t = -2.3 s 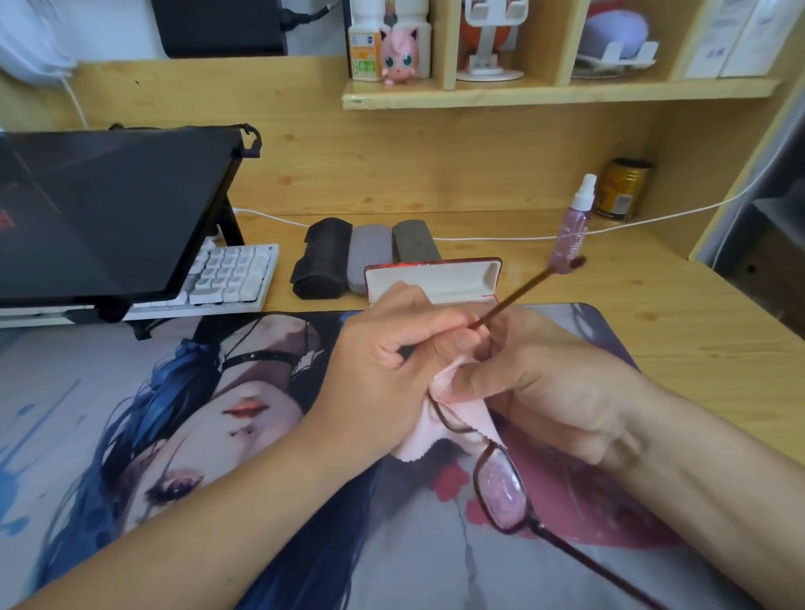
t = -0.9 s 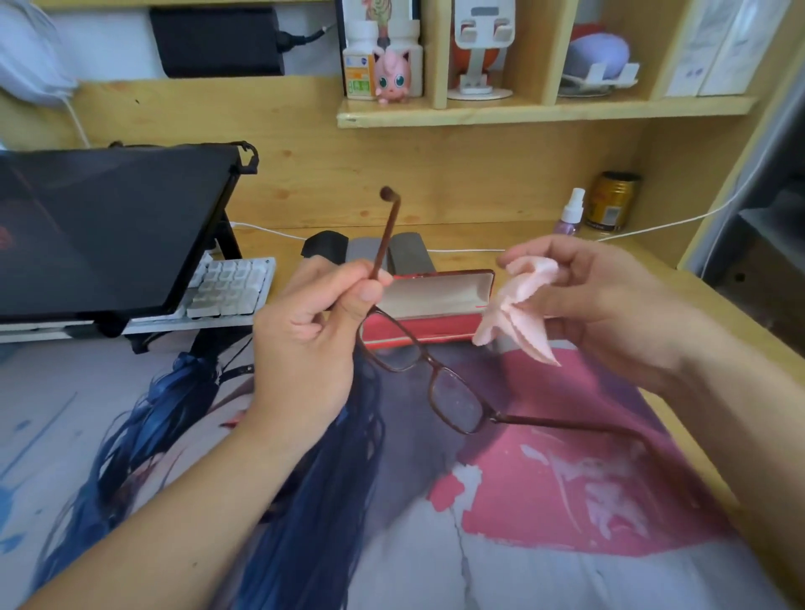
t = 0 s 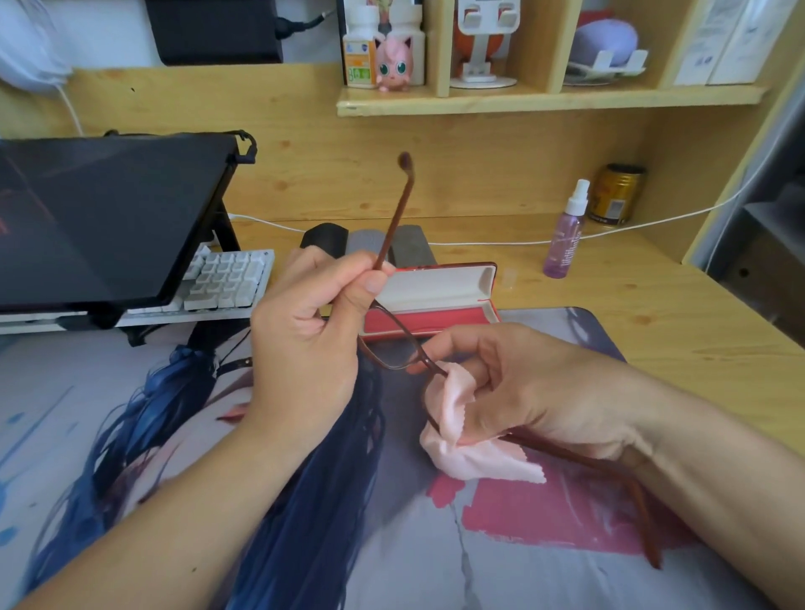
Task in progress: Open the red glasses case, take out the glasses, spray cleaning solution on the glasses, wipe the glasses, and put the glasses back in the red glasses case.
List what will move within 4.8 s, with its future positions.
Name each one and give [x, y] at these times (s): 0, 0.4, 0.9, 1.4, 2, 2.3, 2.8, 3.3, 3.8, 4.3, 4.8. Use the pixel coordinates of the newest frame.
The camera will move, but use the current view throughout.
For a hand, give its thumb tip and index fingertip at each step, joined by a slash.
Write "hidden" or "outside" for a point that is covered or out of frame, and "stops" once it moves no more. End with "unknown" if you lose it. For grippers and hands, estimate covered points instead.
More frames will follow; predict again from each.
brown-framed glasses: [428, 365] [433, 357] [419, 365] [431, 361] [417, 370] [423, 372] [416, 345] [426, 353] [426, 355] [386, 336] [395, 342]
pink cleaning cloth: [465, 434] [453, 411] [452, 435] [451, 413] [451, 438] [448, 442] [465, 362] [523, 305] [496, 332] [441, 410] [436, 410]
left hand: [374, 268]/[389, 258] [382, 272]/[392, 261] [369, 267]/[383, 255] [381, 274]/[394, 262] [365, 265]/[379, 255] [380, 274]/[392, 264] [349, 259]/[363, 254] [365, 266]/[378, 258] [366, 269]/[379, 258] [355, 262]/[365, 252] [365, 267]/[376, 257]
right hand: [458, 449]/[409, 383] [446, 402]/[413, 357] [470, 452]/[403, 392] [446, 403]/[439, 391] [464, 455]/[398, 397] [452, 459]/[387, 384] [472, 330]/[456, 306] [557, 249]/[573, 271] [508, 252]/[498, 316] [490, 316]/[434, 371] [418, 392]/[425, 399]

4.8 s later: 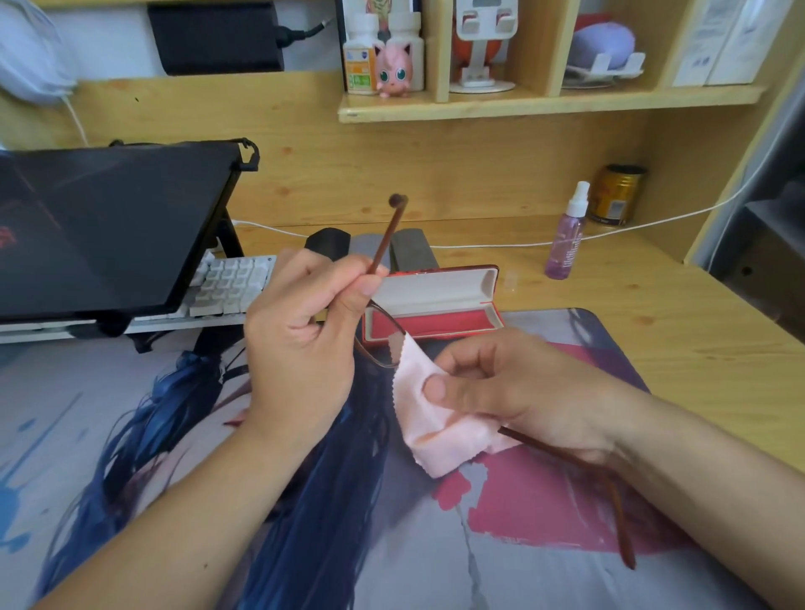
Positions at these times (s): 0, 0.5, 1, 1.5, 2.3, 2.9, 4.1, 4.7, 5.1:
brown-framed glasses: [399, 346] [412, 358] [406, 358] [411, 366] [420, 366] [425, 362] [405, 349] [399, 355] [403, 356]
pink cleaning cloth: [440, 413] [454, 445] [460, 444] [454, 416] [477, 455] [469, 446] [451, 428] [453, 447] [450, 452]
left hand: [368, 273]/[379, 263] [381, 277]/[392, 270] [382, 273]/[390, 263] [401, 288]/[412, 276] [396, 288]/[409, 279] [400, 289]/[410, 278] [369, 272]/[382, 264] [386, 280]/[396, 269] [381, 274]/[393, 266]
right hand: [423, 395]/[429, 402] [423, 415]/[419, 413] [443, 451]/[428, 425] [424, 401]/[410, 368] [461, 470]/[432, 436] [450, 400]/[413, 394] [411, 396]/[444, 392] [417, 422]/[433, 422] [420, 432]/[413, 414]

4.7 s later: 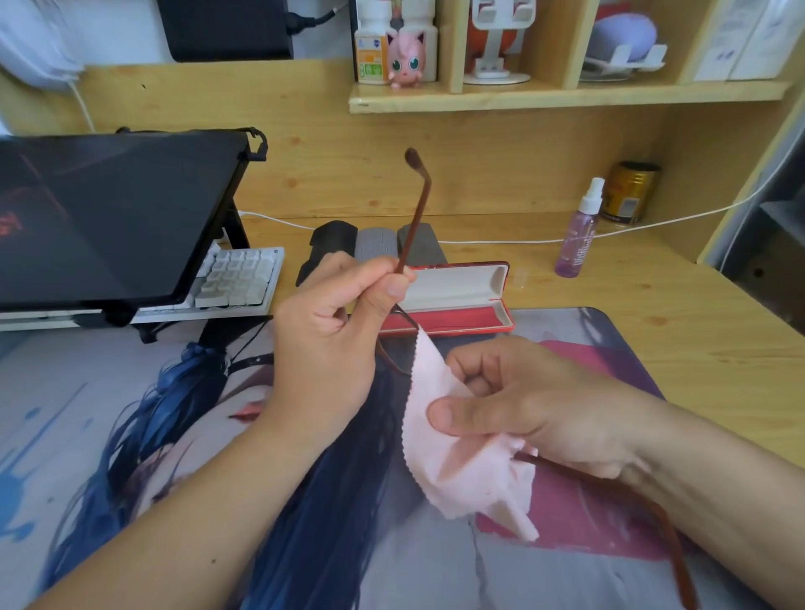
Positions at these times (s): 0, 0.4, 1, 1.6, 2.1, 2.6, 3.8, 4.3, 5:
brown-framed glasses: [410, 352] [414, 353] [419, 349] [439, 425] [517, 457] [397, 301] [444, 265] [464, 289] [458, 316]
pink cleaning cloth: [463, 447] [459, 451] [467, 450] [468, 432] [470, 397] [556, 320] [484, 394] stops
left hand: [397, 275]/[408, 264] [393, 269]/[405, 261] [394, 270]/[404, 262] [447, 316]/[461, 319] [467, 314]/[480, 319] [317, 240]/[336, 240] [327, 254]/[345, 249] [376, 276]/[384, 256] [390, 295]/[409, 281]
right hand: [427, 420]/[443, 421] [429, 430]/[422, 412] [450, 459]/[437, 430] [442, 414]/[424, 396] [449, 370]/[430, 352] [538, 289]/[543, 316] [543, 261]/[539, 242] [540, 258]/[553, 234] [514, 307]/[497, 301]

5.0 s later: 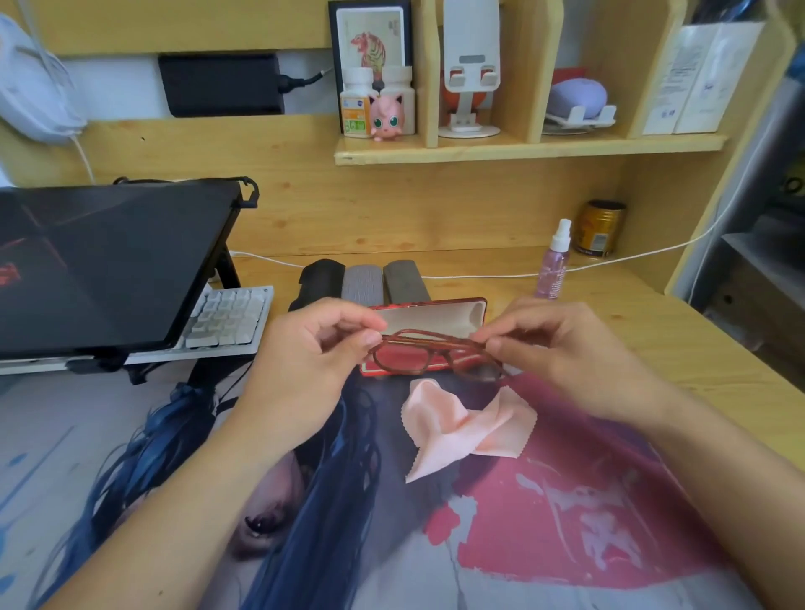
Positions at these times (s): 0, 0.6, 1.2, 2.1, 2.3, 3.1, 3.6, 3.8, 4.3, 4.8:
brown-framed glasses: [438, 352] [560, 328] [551, 367] hidden hidden hidden [604, 391] stops
pink cleaning cloth: [465, 428] [465, 428] [473, 436] [431, 428] [454, 383] [450, 369] [433, 377] [442, 282] [439, 520] [427, 479]
left hand: [373, 334]/[389, 322] [424, 376]/[442, 361] [451, 389]/[455, 377] [417, 340]/[413, 352] [420, 349]/[418, 342] [368, 348]/[351, 341] [387, 311]/[374, 307] [387, 261]/[364, 249] [388, 546]/[376, 559] [355, 451]/[344, 478]
right hand: [489, 343]/[473, 338] [594, 333]/[592, 336] [570, 367]/[569, 374] [445, 372]/[432, 359] [473, 322]/[475, 352] [513, 302]/[549, 318] [486, 301]/[483, 275] [516, 239]/[525, 221] [509, 532]/[516, 534] [458, 433]/[462, 432]

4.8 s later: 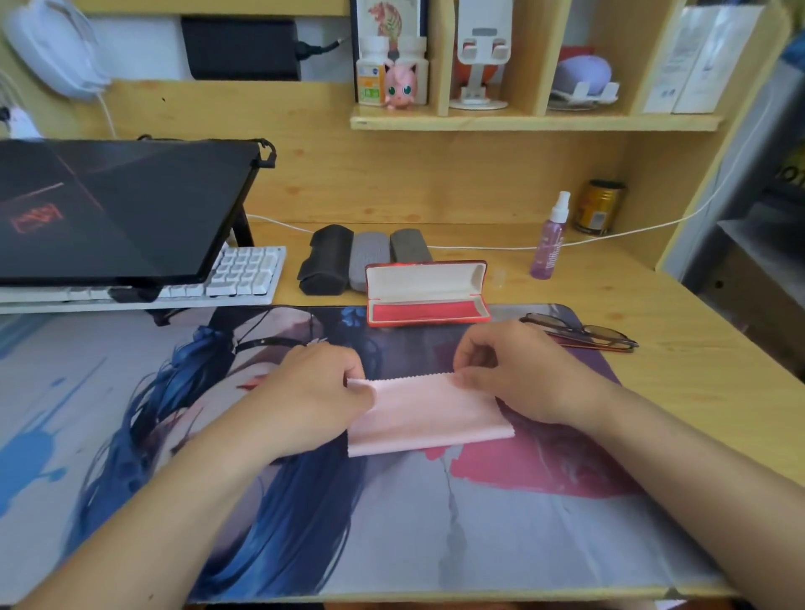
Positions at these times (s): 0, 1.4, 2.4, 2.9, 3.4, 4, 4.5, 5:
brown-framed glasses: [579, 332] [579, 332] [579, 332] [579, 332] [579, 332] [579, 332] [574, 317] [572, 316]
pink cleaning cloth: [425, 413] [421, 390] [432, 277] [424, 284] [426, 314] [435, 311] [427, 309] [427, 309]
left hand: [362, 384]/[353, 404] [377, 356]/[374, 349] [368, 278]/[388, 276] [361, 304]/[384, 300] [371, 309]/[393, 312] [401, 335]/[412, 326] [406, 342]/[426, 312] [474, 366]/[497, 352]
right hand: [455, 375]/[459, 374] [456, 365]/[454, 357] [491, 283]/[479, 280] [492, 281]/[481, 274] [498, 320]/[478, 322] [504, 329]/[476, 332] [566, 336]/[575, 319] [557, 336]/[562, 330]

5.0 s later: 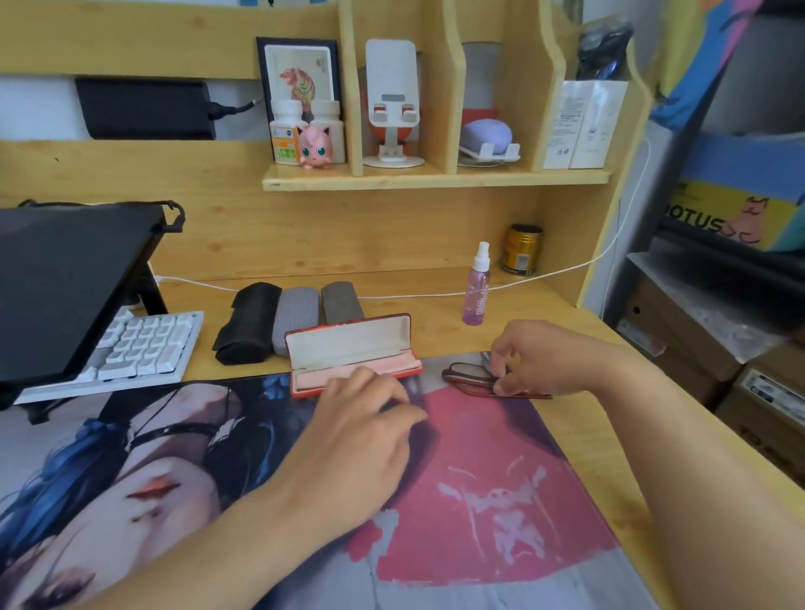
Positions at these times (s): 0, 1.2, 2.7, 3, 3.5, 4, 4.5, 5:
brown-framed glasses: [491, 380] [412, 358] [328, 349] [369, 354] [333, 371] [349, 367] [355, 366] hidden
red glasses case: [353, 353] [353, 353] [353, 353] [353, 353] [327, 357] [352, 353] [358, 355] [365, 383]
left hand: [405, 435]/[427, 416] [369, 445]/[350, 456] [323, 344]/[301, 355] [227, 306]/[235, 326] [294, 332]/[296, 325] [327, 373]/[301, 317] [314, 385]/[309, 333] [330, 412]/[318, 382]
right hand: [489, 389]/[493, 381] [406, 358]/[417, 366] [384, 351]/[376, 373] [381, 339]/[390, 351] [362, 355]/[366, 363] [401, 349]/[409, 299] [393, 372]/[402, 310] [399, 393]/[424, 370]

